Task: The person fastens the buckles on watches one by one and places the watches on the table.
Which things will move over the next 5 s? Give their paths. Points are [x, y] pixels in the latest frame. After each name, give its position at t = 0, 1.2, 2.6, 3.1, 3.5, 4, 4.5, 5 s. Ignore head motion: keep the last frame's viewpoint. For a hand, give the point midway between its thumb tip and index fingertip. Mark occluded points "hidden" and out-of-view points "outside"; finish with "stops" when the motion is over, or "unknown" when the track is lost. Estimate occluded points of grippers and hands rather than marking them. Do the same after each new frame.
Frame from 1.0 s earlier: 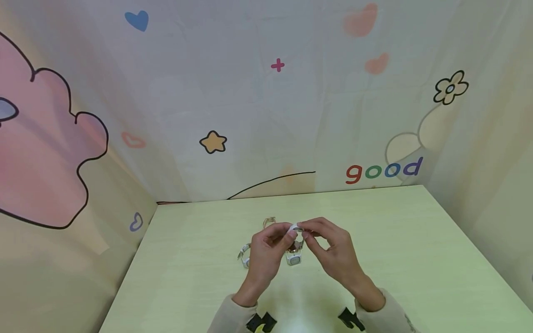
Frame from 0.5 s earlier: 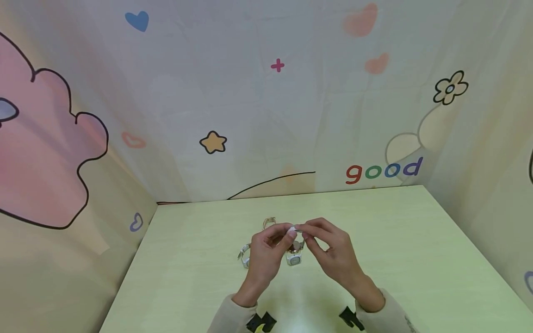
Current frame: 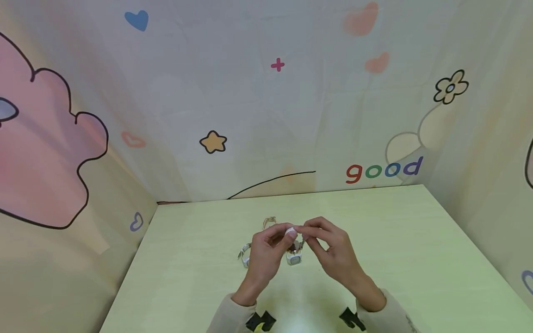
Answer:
white-strap watch: [295, 240] [293, 242] [295, 242] [297, 242] [299, 241] [298, 241] [299, 236] [305, 228]
right hand: [301, 228] [298, 235] [302, 234] [303, 232] [301, 231] [303, 231] [307, 227] [312, 217]

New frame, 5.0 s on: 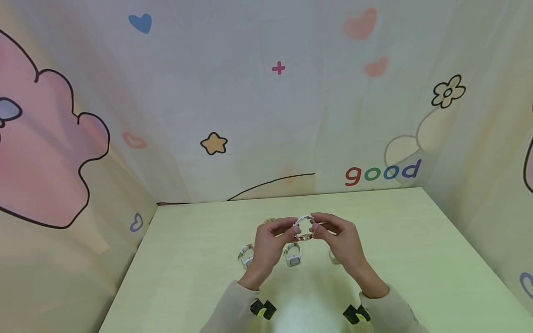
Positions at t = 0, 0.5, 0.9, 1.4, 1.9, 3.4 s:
white-strap watch: [305, 228] [313, 219] [320, 216] [328, 218] [331, 223] [332, 227]
left hand: [300, 221] [308, 213] [314, 210] [322, 212] [325, 215] [325, 215]
right hand: [312, 218] [319, 209] [325, 206] [332, 207] [336, 211] [339, 211]

